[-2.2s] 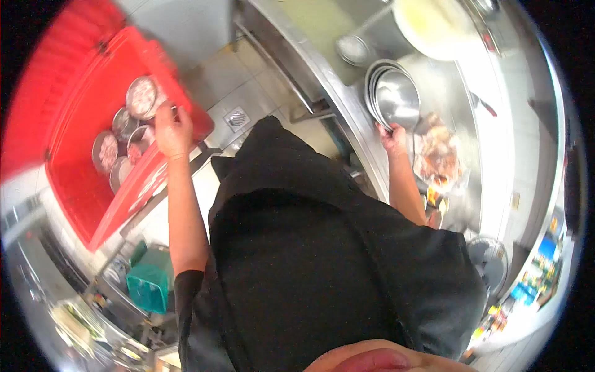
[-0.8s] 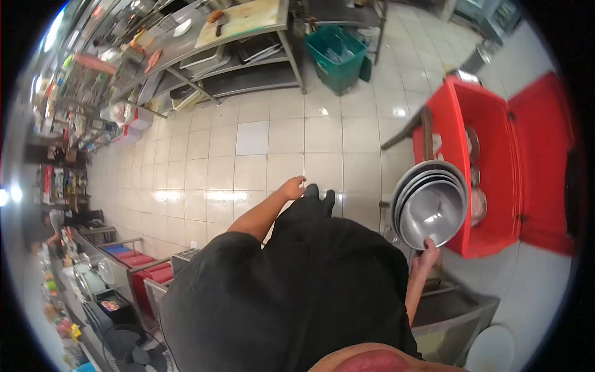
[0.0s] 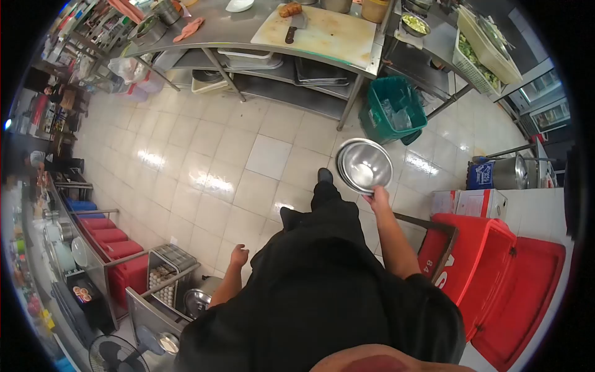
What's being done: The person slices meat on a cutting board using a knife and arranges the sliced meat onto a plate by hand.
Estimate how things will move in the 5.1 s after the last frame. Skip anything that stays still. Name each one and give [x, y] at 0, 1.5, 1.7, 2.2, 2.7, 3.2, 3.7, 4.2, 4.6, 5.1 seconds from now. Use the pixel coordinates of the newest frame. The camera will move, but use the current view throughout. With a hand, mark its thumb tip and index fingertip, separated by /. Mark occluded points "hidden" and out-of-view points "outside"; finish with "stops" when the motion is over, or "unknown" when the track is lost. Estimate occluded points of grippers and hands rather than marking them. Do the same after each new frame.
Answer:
chef's knife with black handle: [295, 26] [294, 17] [301, 17] [377, 48] [333, 37] [346, 36] [353, 27] [351, 32] [370, 37] [320, 2]
pink cloth: [189, 30] [189, 30] [189, 30] [199, 15] [219, 22] [216, 7] outside outside [206, 11] [210, 4]
left hand: [248, 250]/[243, 245] [188, 64]/[185, 60] [188, 45]/[183, 42] [201, 12]/[202, 11] [220, 19]/[223, 18] outside outside outside [199, 5]/[210, 3] [213, 2]/[220, 4]
right hand: [373, 186]/[371, 184] [286, 31]/[297, 26] [299, 31]/[308, 25] [366, 53]/[374, 58] [322, 50]/[330, 49] [336, 44]/[343, 44] [343, 33]/[349, 36] [340, 40]/[347, 42] [366, 33]/[372, 41] [310, 10]/[320, 9]

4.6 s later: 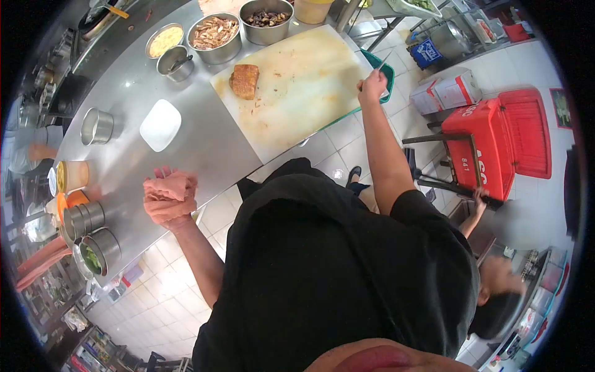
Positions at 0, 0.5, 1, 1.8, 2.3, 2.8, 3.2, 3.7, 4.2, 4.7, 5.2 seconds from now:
chef's knife with black handle: [380, 67] [323, 60] [199, 158] [284, 94] [306, 105] [329, 109] [300, 85] [256, 93] [251, 102] [255, 108] [259, 106]
pink cloth: [170, 193] [190, 191] [189, 153] [174, 184] stops
block of roast pork: [244, 81] [244, 81] [244, 81] [244, 81] [244, 81] [247, 86] [266, 101] stops
left hand: [145, 197]/[150, 176] [184, 183]/[187, 172] [179, 154]/[185, 156] [159, 194]/[147, 194] [224, 88]/[215, 73] [239, 79]/[234, 71] [260, 111]/[247, 108] [256, 107]/[246, 102] [256, 108]/[247, 102] [255, 109]/[246, 103] [253, 113]/[244, 104]
right hand: [378, 67]/[380, 69] [321, 81]/[327, 71] [215, 172]/[206, 164] [315, 130]/[310, 111] [327, 136]/[322, 128] [344, 139]/[342, 132] [320, 116]/[319, 93] [280, 121]/[273, 98] [274, 126]/[266, 103] [283, 135]/[270, 111] [284, 133]/[271, 108]

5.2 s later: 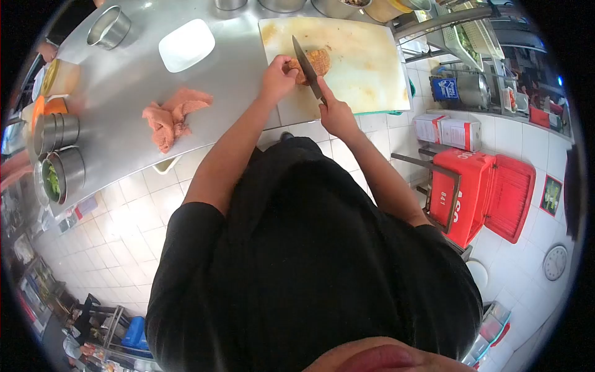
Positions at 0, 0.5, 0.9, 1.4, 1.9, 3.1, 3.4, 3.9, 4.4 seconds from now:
chef's knife with black handle: [307, 68] [336, 51] [323, 53] [328, 52] [325, 52] [317, 52] [348, 44] [335, 46] [336, 47]
block of roast pork: [313, 64] [317, 66] [316, 67] [317, 69] [314, 67] [323, 59] [327, 60] [326, 62] [326, 65]
left hand: [295, 72]/[288, 60] [297, 71]/[291, 51] [311, 70]/[309, 56] [313, 69]/[310, 58] [314, 70]/[308, 50] [316, 71]/[310, 49] [319, 64]/[315, 44] [325, 64]/[321, 48] [324, 65]/[322, 53]
right hand: [320, 104]/[319, 76] [344, 87]/[350, 58] [336, 87]/[335, 60] [344, 72]/[338, 49] [338, 71]/[332, 49] [330, 87]/[329, 61] [357, 78]/[360, 50] [347, 79]/[346, 52] [351, 77]/[346, 52]

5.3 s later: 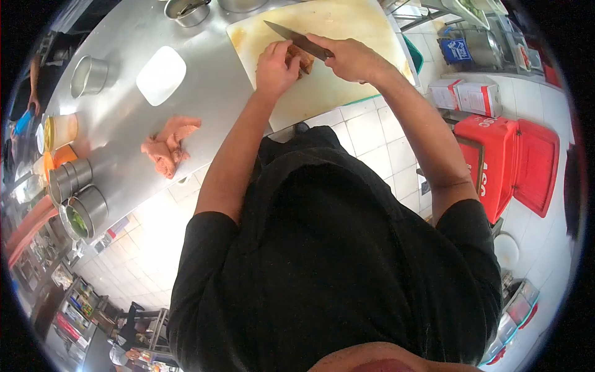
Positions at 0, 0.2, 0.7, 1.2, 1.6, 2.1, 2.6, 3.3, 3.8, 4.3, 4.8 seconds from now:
chef's knife with black handle: [299, 40] [302, 36] [304, 42] [321, 66] [300, 43] [302, 45] [319, 51] [315, 47] [284, 68] [286, 71] [290, 73]
block of roast pork: [300, 59] [300, 56] [303, 60] [304, 55] [302, 49] [302, 51] [296, 59] [327, 35] stops
strip of roast pork: hidden hidden hidden hidden hidden hidden [274, 78] [290, 76] stops
left hand: [298, 58]/[291, 43] [298, 58]/[291, 41] [300, 56]/[292, 39] [298, 57]/[292, 40] [297, 57]/[290, 37] [292, 58]/[281, 38] [276, 83]/[266, 67] [289, 94]/[280, 76] [287, 94]/[278, 74] [273, 50]/[263, 30] [309, 34]/[306, 19]
right hand: [330, 60]/[311, 36] [332, 57]/[312, 33] [330, 62]/[313, 38] [341, 90]/[329, 61] [326, 78]/[311, 48] [330, 83]/[314, 51] [335, 87]/[333, 54] [331, 84]/[330, 55] [310, 105]/[303, 76] [311, 102]/[299, 73] [311, 100]/[300, 73]

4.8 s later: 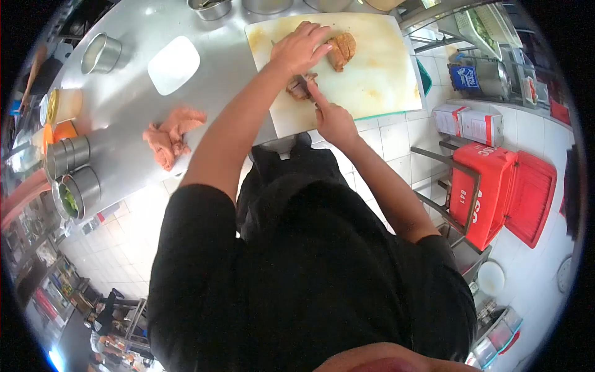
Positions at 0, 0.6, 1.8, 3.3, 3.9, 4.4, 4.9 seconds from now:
chef's knife with black handle: [303, 82] [310, 74] [308, 78] [294, 86] [376, 56] [354, 51] [374, 47]
block of roast pork: [341, 50] [341, 50] [341, 50] [341, 50] [341, 50] [353, 44] [375, 39]
strip of roast pork: hidden hidden hidden hidden [352, 60] [336, 61] [335, 59]
left hand: [328, 46]/[327, 30] [293, 20]/outside [333, 33]/[331, 12] [323, 44]/[322, 22] [345, 45]/[340, 28] [322, 57]/[329, 44] [329, 55]/[331, 43]
right hand: [320, 111]/[313, 83] [329, 113]/[325, 82] [326, 107]/[318, 78] [321, 119]/[306, 91] [381, 89]/[386, 61] [364, 80]/[363, 54] [381, 74]/[382, 49]

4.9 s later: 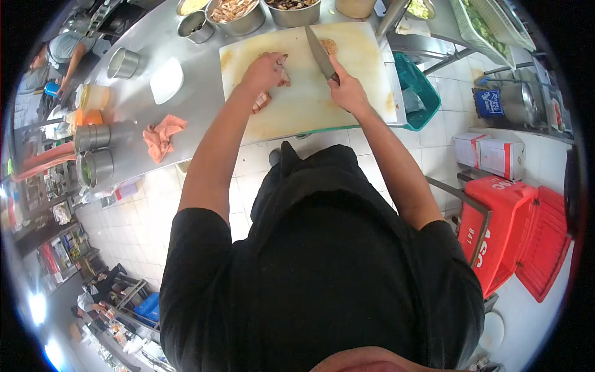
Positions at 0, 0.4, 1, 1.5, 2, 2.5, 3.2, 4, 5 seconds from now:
chef's knife with black handle: [322, 55] [335, 68] [306, 78] [306, 79] [310, 84] [320, 75] [317, 78] [316, 85] [345, 72]
strip of roast pork: [282, 73] [314, 92] stops
left hand: [277, 69]/[283, 57] [306, 94]/[296, 76] [304, 101]/[293, 81] [293, 54]/[282, 33] [329, 41]/[326, 26] [297, 82]/[290, 74] [307, 41]/[300, 24] [312, 35]/[307, 12] [294, 67]/[281, 47]
right hand: [331, 82]/[333, 56] [345, 102]/[348, 77] [332, 117]/[323, 90] [331, 115]/[322, 90] [330, 112]/[321, 84] [341, 114]/[337, 84] [340, 115]/[331, 86] [335, 117]/[328, 86] [359, 113]/[363, 84]

